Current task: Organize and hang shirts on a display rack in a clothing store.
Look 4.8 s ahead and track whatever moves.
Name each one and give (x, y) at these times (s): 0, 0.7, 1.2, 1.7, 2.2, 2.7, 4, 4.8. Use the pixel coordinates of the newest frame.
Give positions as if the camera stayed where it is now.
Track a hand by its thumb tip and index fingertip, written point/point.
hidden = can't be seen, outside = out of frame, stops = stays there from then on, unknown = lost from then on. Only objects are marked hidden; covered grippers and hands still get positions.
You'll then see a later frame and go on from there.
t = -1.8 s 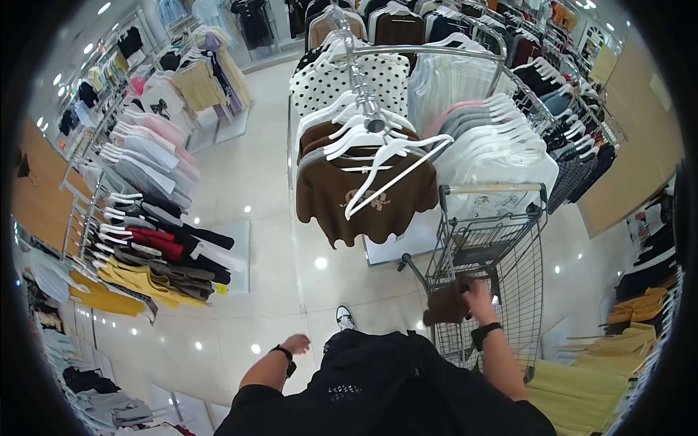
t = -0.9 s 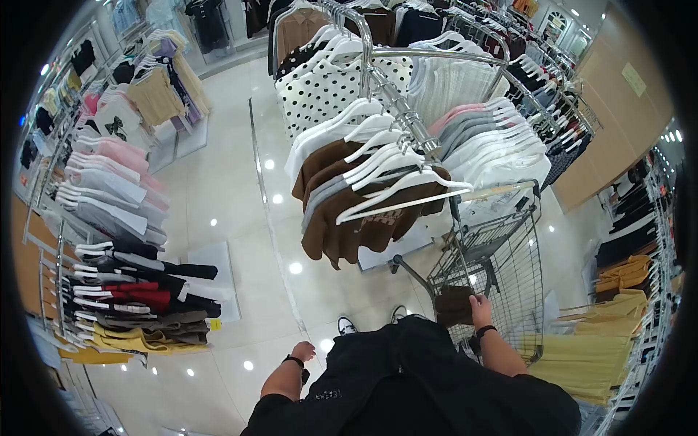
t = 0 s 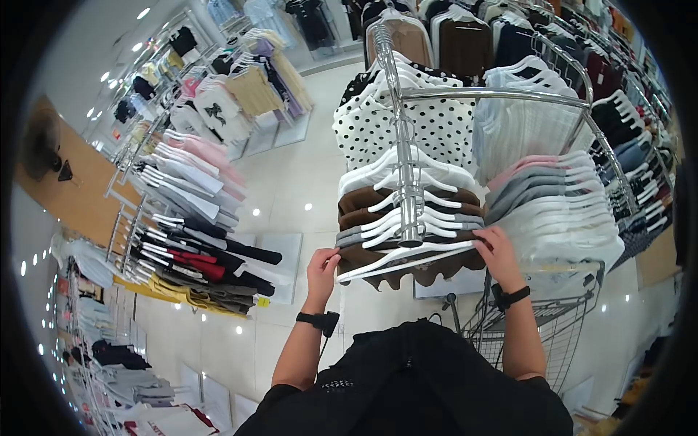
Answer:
brown knit shirt with bear print: (406, 265) (395, 278) (388, 283) (356, 299) (361, 327) (362, 332) (443, 422) (470, 384)
left hand: (336, 255)/(337, 250) (318, 254)/(322, 258) (346, 282)/(350, 285) (337, 282)/(343, 284) (342, 309)/(343, 316) (326, 327)/(329, 332) outside (355, 389)/(361, 388)
right hand: (478, 240)/(477, 233) (467, 254)/(466, 249) (450, 289)/(448, 277) (445, 312)/(443, 300) (400, 323)/(395, 304) (393, 345)/(397, 343) outside/(450, 435) (484, 398)/(505, 386)

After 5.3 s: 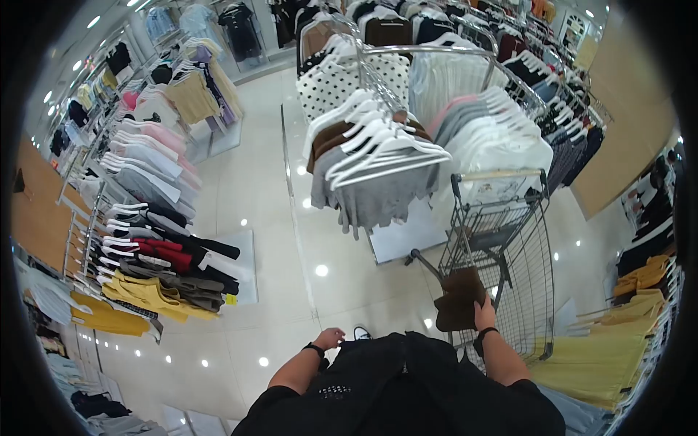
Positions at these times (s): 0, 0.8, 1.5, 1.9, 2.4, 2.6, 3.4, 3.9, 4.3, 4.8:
brown knit shirt with bear print: (460, 299) (464, 287) (445, 271) (455, 254) stops
white plastic hanger: (390, 160) (390, 160) (390, 160) (390, 160) (390, 160) (390, 160) (383, 170) (387, 188) (397, 206) (386, 238)
white plastic hanger: (384, 152) (384, 152) (384, 152) (384, 152) (384, 152) (384, 152) (382, 160) (387, 176) (393, 192) (378, 222)
left hand: (343, 332)/(345, 332) (327, 353)/(330, 353) (328, 339)/(330, 338) (306, 240)/(311, 242) (326, 173)/(324, 167) (327, 181)/(324, 176) (321, 184)/(321, 184) (320, 193)/(328, 194) (331, 209)/(334, 217) (328, 246)/(329, 247)
right hand: (476, 300)/(486, 289) (482, 269)/(485, 257) (455, 274)/(464, 272) (467, 191)/(466, 194) (449, 138)/(444, 137) (438, 145)/(435, 142) (427, 163)/(428, 142) (440, 179)/(442, 175) (457, 206)/(459, 205) (445, 234)/(444, 221)

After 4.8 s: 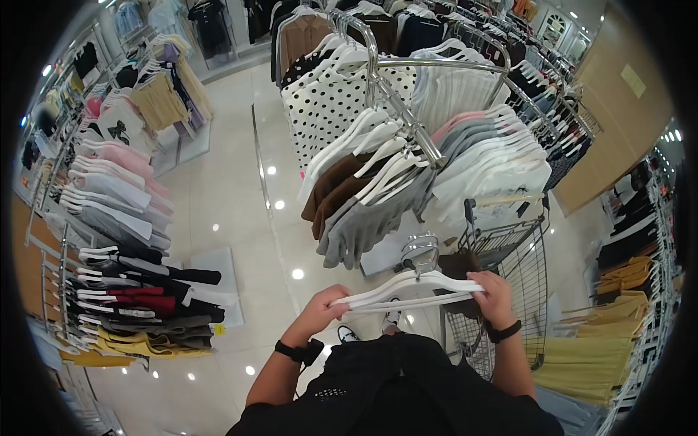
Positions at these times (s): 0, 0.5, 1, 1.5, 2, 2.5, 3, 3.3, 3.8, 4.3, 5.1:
gray knit shirt: (376, 223) (376, 223) (376, 223) (376, 223) (376, 223) (376, 223) (376, 223) (376, 223) (376, 223) (364, 223) (358, 245)
white plastic hanger: (412, 292) (380, 277) (400, 264) (386, 248) (392, 235) (474, 220) (513, 143) (452, 107) (440, 119) stops
white plastic hanger: (410, 284) (554, 198) (460, 134) (433, 115) (430, 121) stops
left hand: (346, 303)/(346, 303) (328, 301)/(335, 303) (377, 279)/(374, 282) (370, 265)/(366, 267) (347, 243)/(351, 250) (391, 221)/(393, 227) (357, 208)/(356, 205) (336, 206)/(332, 193) (324, 204)/(316, 187) (319, 193)/(316, 183) (307, 220)/(311, 221)
right hand: (473, 286)/(473, 273) (547, 229)/(541, 226) (501, 165)/(499, 168) (463, 133)/(462, 134) (455, 190)/(452, 184) (523, 232)/(521, 229) (546, 168)/(547, 164) (491, 121)/(491, 120) (476, 146)/(476, 142) (448, 193)/(448, 185) (437, 212)/(436, 217)

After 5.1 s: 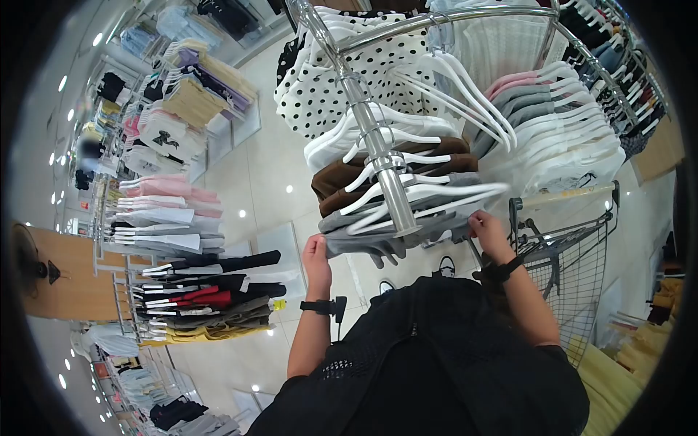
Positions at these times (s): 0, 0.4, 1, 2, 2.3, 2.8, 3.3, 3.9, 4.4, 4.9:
gray knit shirt: (393, 239) (393, 259) (394, 297) (508, 352) (501, 348) (501, 348) (501, 348) (501, 348) hidden hidden
left hand: (318, 236)/(324, 235) (349, 256)/(353, 258) (382, 295)/(387, 294) (450, 355)/(451, 348) (418, 347)/(418, 343) (382, 342)/(383, 343) (365, 322)/(367, 324) (355, 306)/(360, 307) (312, 233)/(315, 222) (317, 228)/(319, 221)
right hand: (471, 216)/(471, 221) (425, 250)/(426, 255) (380, 313)/(391, 307) (546, 373)/(548, 370) (550, 351)/(553, 349) (525, 339)/(524, 343) (525, 343)/(527, 343) (532, 302)/(532, 301) (493, 166)/(489, 162) (467, 167)/(465, 166)

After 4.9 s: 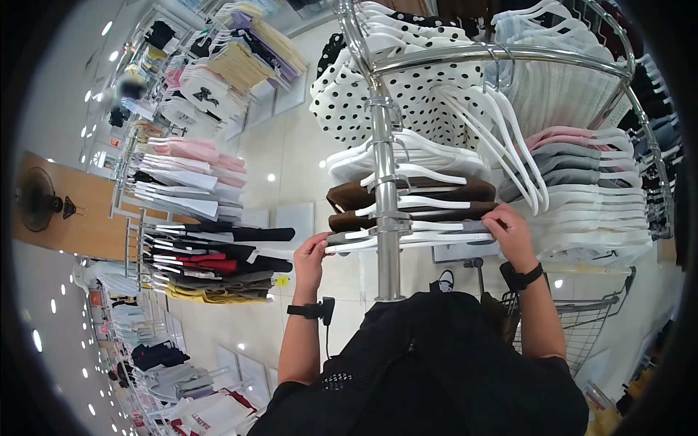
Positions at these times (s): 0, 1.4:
gray knit shirt: (412, 231) (409, 279)
left hand: (324, 237)/(328, 230) (374, 274)/(377, 276)
right hand: (488, 220)/(487, 218) (461, 265)/(460, 265)

